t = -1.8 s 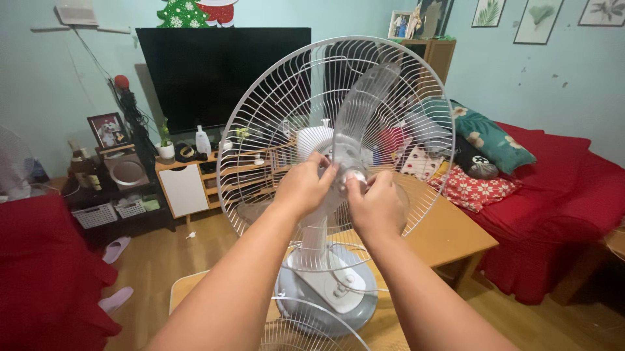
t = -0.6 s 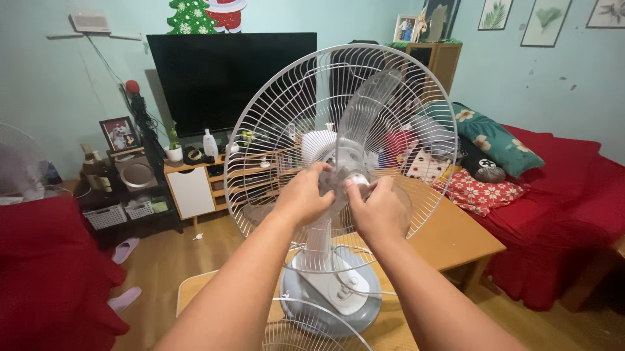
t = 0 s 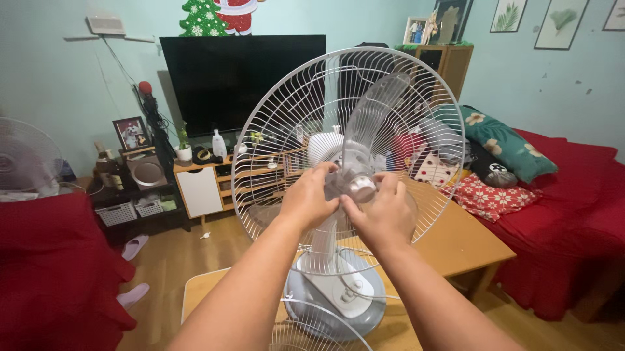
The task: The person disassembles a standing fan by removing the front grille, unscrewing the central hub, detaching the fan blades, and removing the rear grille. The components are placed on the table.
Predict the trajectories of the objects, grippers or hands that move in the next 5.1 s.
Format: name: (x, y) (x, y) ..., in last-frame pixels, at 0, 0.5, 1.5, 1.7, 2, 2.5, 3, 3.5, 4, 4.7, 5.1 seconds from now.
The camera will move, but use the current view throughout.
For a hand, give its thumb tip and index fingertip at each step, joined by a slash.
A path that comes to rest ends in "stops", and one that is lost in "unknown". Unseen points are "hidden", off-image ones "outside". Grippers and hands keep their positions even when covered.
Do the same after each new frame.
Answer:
right hand: (347, 196)/(379, 180) (349, 193)/(379, 181) (347, 193)/(378, 187) (355, 186)/(380, 193) (351, 189)/(377, 191) (353, 187)/(379, 192) (356, 186)/(380, 196) (357, 184)/(381, 193) (352, 187)/(384, 189) (348, 195)/(377, 192) (349, 196)/(379, 189)

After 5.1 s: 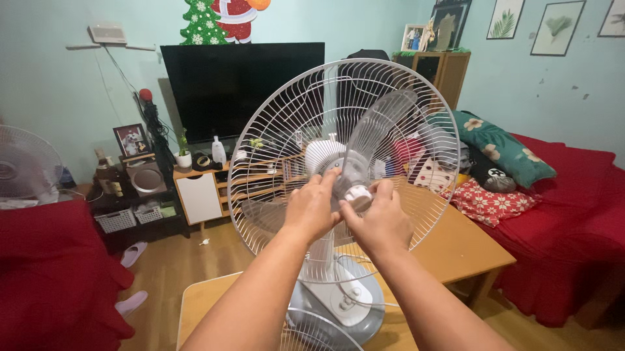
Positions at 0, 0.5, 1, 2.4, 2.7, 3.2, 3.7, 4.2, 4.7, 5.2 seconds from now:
white blade cap knob: (357, 196) (359, 195) (359, 195) (359, 196) (359, 195) (362, 200) hidden hidden hidden outside
translucent fan blade: (353, 181) (353, 180) (353, 180) (355, 181) (354, 182) (352, 183) (354, 185) (351, 192) (339, 183) (339, 183)
left hand: (346, 214)/(336, 170) (344, 213)/(337, 168) (343, 213)/(338, 169) (341, 210)/(341, 170) (338, 211)/(340, 171) (333, 211)/(339, 171) (329, 212)/(339, 164) (332, 217)/(334, 177) (332, 241)/(336, 206) outside/(309, 347)
right hand: (346, 202)/(377, 194) (348, 197)/(378, 194) (346, 202)/(379, 194) (349, 203)/(375, 189) (356, 193)/(377, 204) (358, 194)/(378, 203) (356, 249)/(369, 248) (353, 223)/(370, 213) (334, 264)/(346, 247) outside

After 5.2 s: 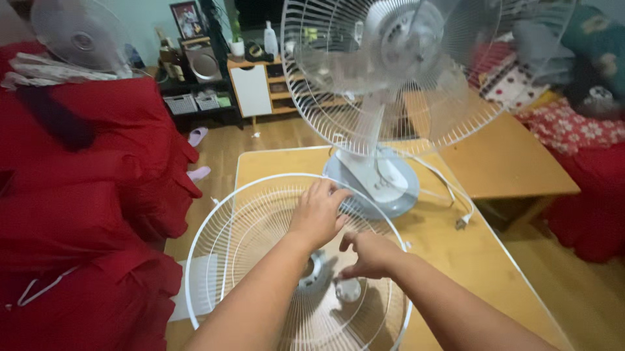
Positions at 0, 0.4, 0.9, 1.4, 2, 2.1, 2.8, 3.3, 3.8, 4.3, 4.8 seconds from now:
white blade cap knob: (348, 290) (341, 278) (332, 229) (315, 217) (274, 257) (266, 261) (264, 281) (264, 281) (297, 263) (321, 266) (333, 281)
left hand: (344, 218)/(349, 193) (325, 240)/(332, 217) (331, 251)/(327, 201) (337, 229)/(333, 189) (289, 265)/(287, 223) (286, 269)/(284, 224) (289, 251)/(286, 212) (303, 259)/(303, 246) (305, 268)/(302, 252) (333, 274)/(331, 250) (335, 293)/(334, 267)
right hand: (343, 278)/(346, 246) (347, 290)/(341, 265) (351, 221)/(340, 229) (347, 196)/(329, 205) (296, 260)/(302, 236) (293, 266)/(294, 243) (302, 251)/(310, 222) (321, 249)/(330, 229) (320, 268)/(325, 248) (340, 265)/(338, 242) (348, 276)/(346, 253)

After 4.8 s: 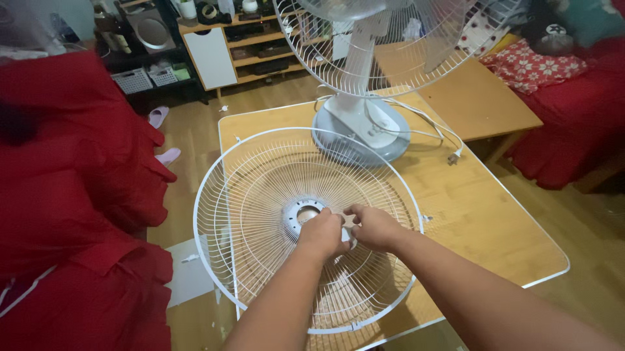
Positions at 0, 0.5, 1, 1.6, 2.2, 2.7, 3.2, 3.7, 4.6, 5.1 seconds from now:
white blade cap knob: (346, 235) (349, 247) hidden hidden hidden hidden hidden hidden hidden hidden
translucent fan blade: (391, 8) (391, 8) (391, 8) outside outside outside outside outside outside outside
left hand: (345, 249)/(340, 226) (357, 197)/(348, 171) (393, 54)/(384, 26) outside outside outside outside outside outside outside
right hand: (354, 231)/(348, 212) (365, 192)/(364, 164) (409, 54)/(424, 7) outside (396, 15)/outside (390, 16)/outside (384, 14)/outside (383, 9)/outside outside outside

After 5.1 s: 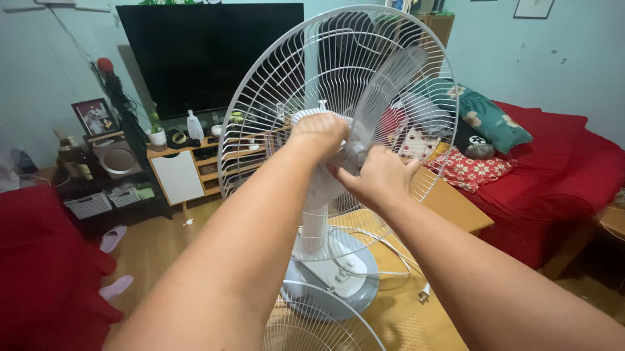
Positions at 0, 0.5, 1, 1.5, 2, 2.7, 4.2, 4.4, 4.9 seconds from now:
translucent fan blade: (353, 156) (350, 158) (357, 155) (350, 154) (355, 193) (387, 177) (297, 293) (294, 315) (297, 350)
left hand: (334, 147)/(339, 141) (328, 163)/(345, 144) (337, 165)/(351, 148) (322, 158)/(331, 146) (330, 161)/(347, 143) (337, 165)/(350, 152) outside outside outside
right hand: (332, 170)/(370, 159) (330, 173)/(374, 162) (340, 164)/(368, 151) (336, 166)/(364, 150) (346, 192)/(381, 174) (373, 172)/(400, 176) outside/(309, 329) outside outside

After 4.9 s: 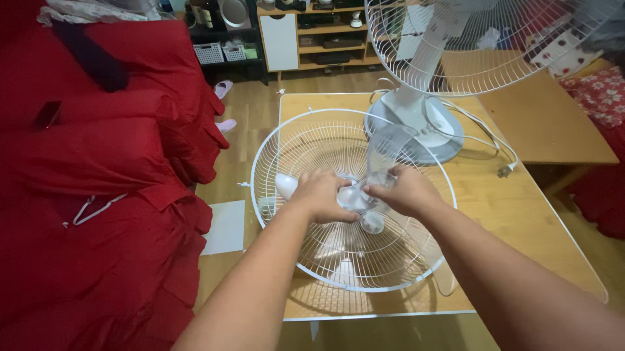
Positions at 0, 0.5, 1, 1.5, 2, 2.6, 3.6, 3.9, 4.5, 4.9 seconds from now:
translucent fan blade: (367, 194) (366, 196) (359, 206) (356, 204) (367, 203) (367, 203) (367, 203) (367, 203) hidden hidden
left hand: (355, 223)/(348, 184) (344, 228)/(339, 193) (337, 233)/(330, 202) (338, 238)/(330, 200) (344, 193)/(342, 165) (418, 97)/(428, 63) (473, 42)/outside (474, 42)/outside (473, 15)/outside outside
right hand: (365, 191)/(394, 173) (358, 212)/(379, 183) (351, 220)/(370, 190) (346, 218)/(365, 186) (364, 172)/(386, 142) (431, 88)/(461, 53) (476, 44)/outside (483, 36)/outside (480, 25)/outside (490, 0)/outside

